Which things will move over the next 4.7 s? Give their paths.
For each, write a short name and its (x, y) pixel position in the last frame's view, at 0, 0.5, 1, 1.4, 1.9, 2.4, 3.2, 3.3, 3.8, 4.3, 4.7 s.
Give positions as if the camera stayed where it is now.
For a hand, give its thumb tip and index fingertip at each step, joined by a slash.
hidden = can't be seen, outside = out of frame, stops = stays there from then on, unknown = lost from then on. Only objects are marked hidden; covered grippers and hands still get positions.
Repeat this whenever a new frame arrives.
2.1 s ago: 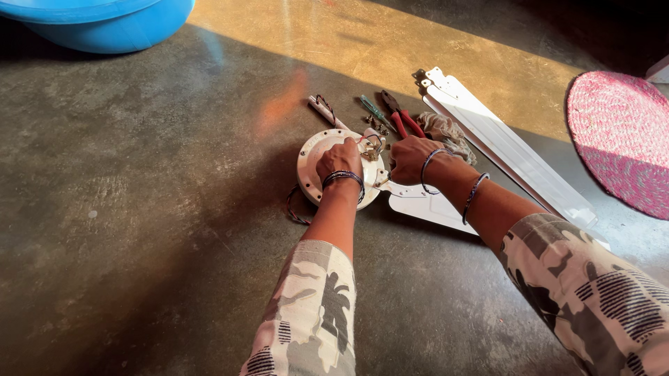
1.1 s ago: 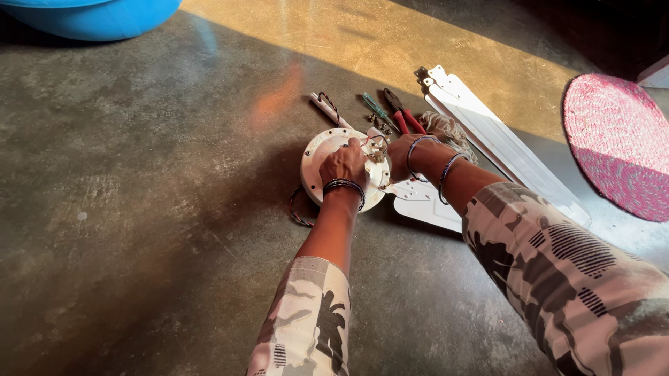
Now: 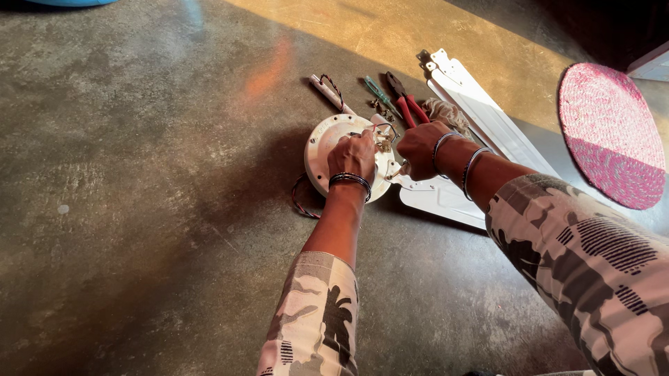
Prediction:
black-handled screwdriver: (400, 171) (403, 170) (405, 172) (409, 170) (402, 168) (403, 161) (412, 155) (413, 154) (419, 149) stops
left hand: (370, 146)/(368, 139) (373, 146)/(369, 138) (368, 136)/(368, 139) (368, 126)/(373, 146) (373, 142)/(367, 141) (376, 158)/(386, 126) (382, 172)/(387, 149) (380, 173)/(387, 150) (372, 174)/(383, 151) (372, 176)/(381, 152) (378, 175)/(382, 153)
right hand: (408, 173)/(420, 163) (409, 172)/(424, 164) (408, 168)/(435, 163) (412, 163)/(436, 170) (422, 166)/(421, 166) (416, 150)/(417, 155) (395, 143)/(398, 121) (400, 142)/(401, 118) (406, 144)/(425, 127) (429, 141)/(416, 122) (405, 141)/(415, 119)

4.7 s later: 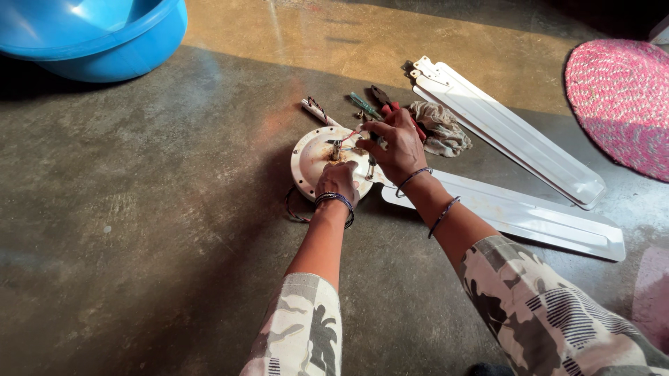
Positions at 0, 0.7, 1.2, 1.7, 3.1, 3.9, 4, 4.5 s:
left hand: (352, 184)/(354, 163) (365, 172)/(358, 149) (360, 146)/(352, 129) (353, 126)/(370, 134) (377, 151)/(368, 134) (378, 151)/(371, 138) stops
right hand: (360, 148)/(364, 128) (364, 146)/(356, 133) (362, 144)/(352, 120) (359, 135)/(356, 119) (369, 137)/(370, 126) (381, 141)/(366, 127) (367, 139)/(372, 123) (381, 136)/(372, 127)

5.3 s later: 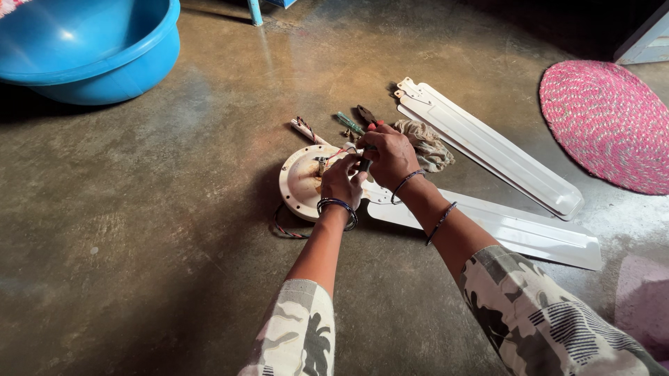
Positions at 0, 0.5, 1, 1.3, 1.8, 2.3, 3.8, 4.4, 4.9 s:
black-handled screwdriver: (365, 162) (362, 158) (358, 167) (362, 170) (365, 165) (360, 229) (349, 242) stops
small metal screw: hidden hidden hidden hidden hidden (354, 190) (357, 192) (353, 188) (351, 176)
left hand: (364, 174)/(361, 159) (365, 172)/(355, 162) (362, 177)/(352, 162) (365, 179)/(360, 165) (365, 177)/(357, 160) (347, 239)/(352, 224) (333, 199)/(340, 192) (350, 188)/(348, 181) (350, 178)/(349, 167)
right hand: (366, 154)/(361, 145) (361, 156)/(366, 142) (367, 159)/(352, 156) (366, 157)/(355, 143) (370, 149)/(362, 142) (370, 218)/(376, 222) (364, 189)/(360, 188) (357, 187)/(358, 185) (354, 180)/(356, 177)

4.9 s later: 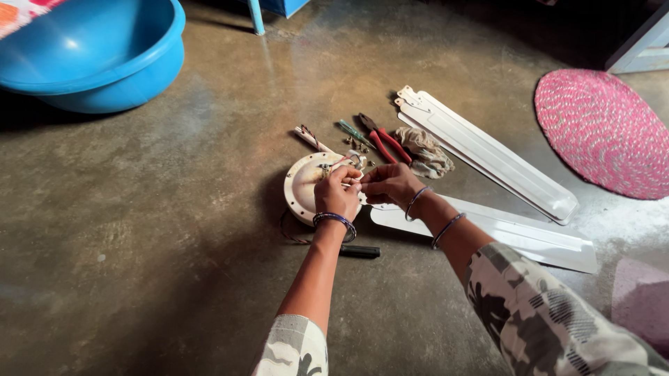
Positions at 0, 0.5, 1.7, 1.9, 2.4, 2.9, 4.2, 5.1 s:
white fan blade: (485, 227) (485, 227) (462, 226) (461, 225) (449, 164) (458, 156) (487, 149) (477, 154)
dirty beige rag: (425, 153) (425, 153) (425, 153) (425, 153) (425, 153) hidden (416, 155) (422, 117)
small metal screw: (360, 183) (361, 131) hidden hidden hidden hidden hidden hidden
left hand: (359, 185)/(358, 174) (365, 133)/(355, 119) (363, 146)/(366, 143) (362, 146)/(369, 138) (371, 120)/(340, 101) (383, 133)/(354, 105) (420, 159)/(421, 159) (429, 111)/(410, 93)
right hand: (363, 187)/(365, 183) (369, 136)/(365, 133) (396, 196)/(404, 202) (398, 195)/(399, 200) (399, 131)/(400, 134) (409, 154)/(418, 114) (446, 156)/(465, 118) (412, 92)/(398, 104)

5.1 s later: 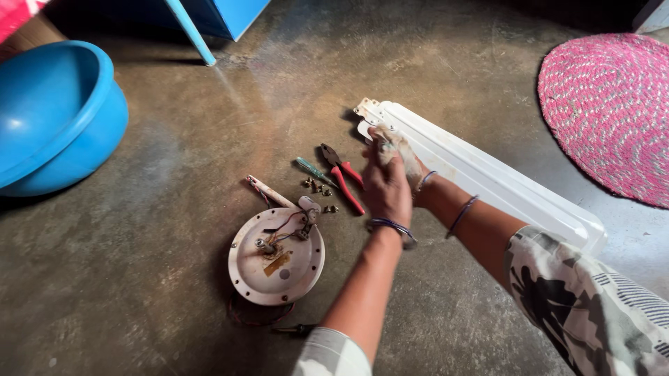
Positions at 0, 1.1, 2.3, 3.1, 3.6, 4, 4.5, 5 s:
black-handled screwdriver: (300, 329) (300, 329) (300, 329) (300, 329) (300, 329) (342, 317) (394, 237) (383, 196)
dirty beige rag: (392, 153) (391, 174) (432, 209) stops
red-handled pliers: (342, 173) (342, 173) (336, 156) (352, 178) (363, 190) stops
green tester screwdriver: (315, 171) (315, 171) (305, 160) (335, 195) (331, 201) stops
left hand: (389, 159)/(366, 136) (399, 196)/(384, 164) (329, 191)/(310, 171) (321, 212)/(324, 198) (338, 326)/(328, 303) (337, 321)/(336, 300) (381, 235)/(384, 217) (335, 228)/(332, 214)
right hand: (370, 132)/(358, 146) (380, 144)/(378, 159) (340, 193)/(330, 169) (361, 205)/(353, 192) (361, 266)/(361, 261) (378, 263)/(362, 259) (392, 231)/(387, 233) (392, 210)/(395, 196)

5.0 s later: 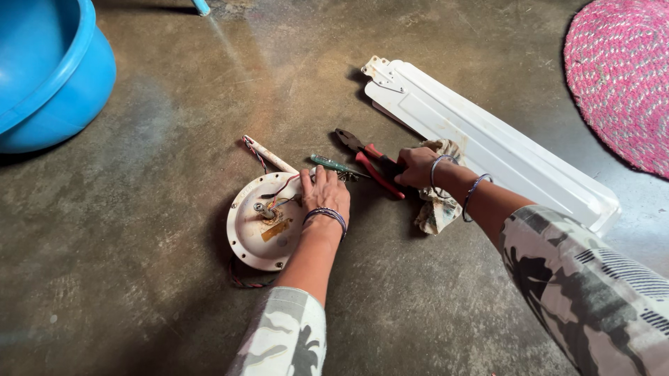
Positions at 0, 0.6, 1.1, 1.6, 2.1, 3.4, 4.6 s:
black-handled screwdriver: (389, 166) (383, 184) stops
white fan blade: (483, 144) (483, 144) (483, 144) (483, 144) (495, 147) (450, 184) (437, 203)
white fan blade: (604, 207) (604, 207) (604, 207) (604, 207) (556, 168) (480, 171) (448, 158)
white fan blade: hidden hidden hidden hidden hidden (485, 160) (459, 145)
dirty beige rag: (439, 193) (439, 193) (439, 193) (439, 193) (439, 193) (412, 197) (434, 184)
red-handled pliers: (368, 158) (368, 158) (368, 158) (370, 186) (350, 182) stops
left hand: (336, 197)/(334, 182) (302, 172)/(294, 152) (267, 185)/(250, 187) (352, 167)/(348, 148) (385, 169)/(377, 139) (382, 182)/(392, 169) (439, 223)/(442, 184)
right hand: (398, 180)/(401, 165) (399, 168)/(398, 158) (391, 196)/(387, 158) (398, 171)/(400, 146) (445, 140)/(464, 108) (420, 176)/(423, 141) (462, 216)/(448, 167)

